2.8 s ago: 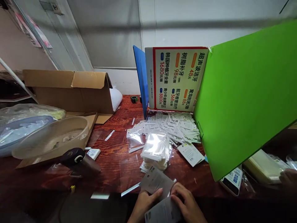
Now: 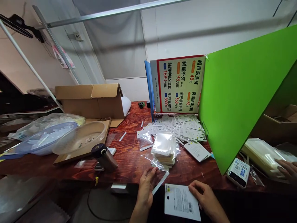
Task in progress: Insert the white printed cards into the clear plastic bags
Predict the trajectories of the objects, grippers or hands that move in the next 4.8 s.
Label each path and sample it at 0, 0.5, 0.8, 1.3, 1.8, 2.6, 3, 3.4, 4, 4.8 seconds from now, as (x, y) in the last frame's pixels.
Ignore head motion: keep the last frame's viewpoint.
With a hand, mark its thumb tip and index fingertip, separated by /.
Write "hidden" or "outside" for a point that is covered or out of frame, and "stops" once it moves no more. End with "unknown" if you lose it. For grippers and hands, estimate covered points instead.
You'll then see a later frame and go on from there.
white printed card: (182, 202) (184, 197) (185, 212) outside (180, 217) (183, 211) (186, 221) (186, 222) outside outside
clear plastic bag: (155, 172) (154, 184) (139, 198) (139, 196) (144, 192) (149, 198) (151, 214) (155, 209) (158, 210) outside
left hand: (156, 170)/(152, 168) (155, 175)/(153, 171) (150, 182)/(145, 191) (152, 196)/(146, 201) (160, 189)/(160, 175) (165, 193)/(172, 192) (168, 215)/(175, 208) (170, 212)/(179, 205) (171, 209)/(178, 207) (166, 211)/(175, 213)
right hand: (187, 185)/(189, 194) (194, 186)/(193, 193) (193, 195)/(195, 205) (184, 201)/(187, 212) (186, 195)/(188, 205) (185, 189)/(187, 199) (185, 194)/(188, 204) (185, 197)/(187, 206) (190, 198)/(192, 208) (192, 200)/(195, 210)

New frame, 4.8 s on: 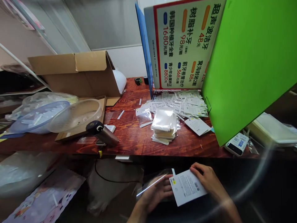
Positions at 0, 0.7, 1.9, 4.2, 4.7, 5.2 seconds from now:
white printed card: (188, 186) (183, 184) (167, 155) hidden hidden hidden
clear plastic bag: (155, 184) (155, 181) (165, 156) hidden hidden hidden
clear plastic bag: hidden hidden hidden (163, 114) (163, 111) (159, 109)
left hand: (165, 174)/(174, 175) (165, 171)/(177, 177) (164, 168)/(164, 156) (156, 110)/(154, 108) (154, 105)/(156, 107) (159, 95)/(160, 100)
right hand: (190, 166)/(191, 173) (187, 166)/(188, 173) (176, 152)/(174, 153) unknown

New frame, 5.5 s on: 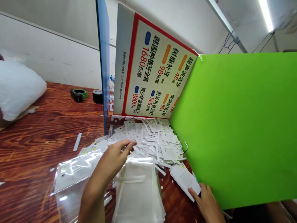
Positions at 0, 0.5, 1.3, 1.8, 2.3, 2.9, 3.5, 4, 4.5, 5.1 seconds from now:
white printed card: (187, 181) (188, 181) (170, 142) (161, 150) (150, 139) (139, 137) (154, 130) hidden hidden hidden
clear plastic bag: (131, 166) (131, 162) (131, 145) (118, 131) (121, 133) (138, 136) (154, 130) hidden hidden hidden
white printed card: hidden hidden (179, 173) (179, 173) (179, 173) (179, 173) (179, 173) (179, 173) (186, 181) (180, 152)
clear plastic bag: hidden hidden hidden hidden hidden hidden (140, 183) (128, 186) (135, 170) (130, 149)
left hand: (135, 141)/(136, 148) (139, 140)/(137, 145) (123, 129)/(116, 130) (123, 129)/(114, 130) (129, 130)/(121, 129) (145, 133)/(142, 129) (138, 162)/(126, 163) (128, 159)/(123, 164) (143, 143)/(144, 141) (110, 128)/(102, 127)
right hand: (193, 186)/(195, 187) (194, 189)/(198, 190) (184, 134)/(184, 132) (165, 137)/(162, 136) (161, 133)/(159, 133) (154, 144)/(151, 125) (177, 130)/(179, 129) (186, 162)/(188, 165) (190, 183)/(195, 181) (193, 140)/(195, 144)

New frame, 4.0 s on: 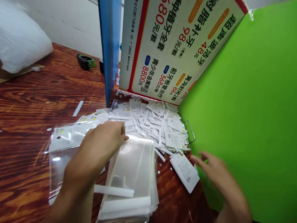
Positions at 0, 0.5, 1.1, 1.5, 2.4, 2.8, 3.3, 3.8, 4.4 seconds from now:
white printed card: (186, 172) (188, 174) (213, 142) (159, 150) (163, 135) (158, 125) (158, 119) (148, 108) (137, 99)
clear plastic bag: (122, 164) (131, 150) (126, 123) (114, 113) (111, 108) (123, 104) (125, 94) (140, 103) (139, 104)
left hand: (126, 136)/(120, 140) (145, 121)/(146, 119) (98, 86)/(89, 83) (85, 86)/(76, 88) (93, 91)/(85, 92) (112, 90)/(99, 88) (123, 95)/(127, 100) (137, 104)/(138, 110) (143, 111)/(139, 125)
right hand: (192, 154)/(194, 158) (191, 175)/(197, 174) (221, 129)/(218, 135) (164, 124)/(164, 135) (169, 116)/(166, 124) (167, 113)/(166, 120) (169, 110)/(168, 117) (155, 123)/(162, 102) (148, 116)/(153, 102)

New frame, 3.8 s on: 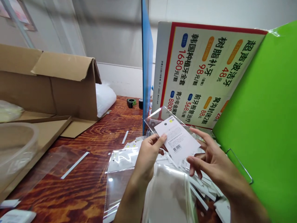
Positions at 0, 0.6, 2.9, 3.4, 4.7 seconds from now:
white printed card: (177, 140) (169, 134) hidden hidden hidden
white printed card: (224, 210) hidden outside (200, 172) (185, 158)
clear plastic bag: hidden hidden (159, 185) (153, 144) (151, 133)
left hand: (168, 135)/(169, 139) (174, 142)/(171, 155) (170, 152)/(168, 156) (145, 123)/(134, 124) (151, 125)/(146, 125)
right hand: (185, 153)/(189, 130) (178, 146)/(181, 132) outside (206, 158)/(208, 148) (201, 143)/(194, 142)

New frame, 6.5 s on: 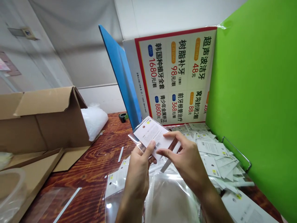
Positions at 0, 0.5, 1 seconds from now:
left hand: (156, 140)/(154, 134) (156, 140)/(155, 139) (158, 140)/(156, 143)
right hand: (157, 149)/(162, 138) (164, 149)/(164, 132) (163, 147)/(166, 136)

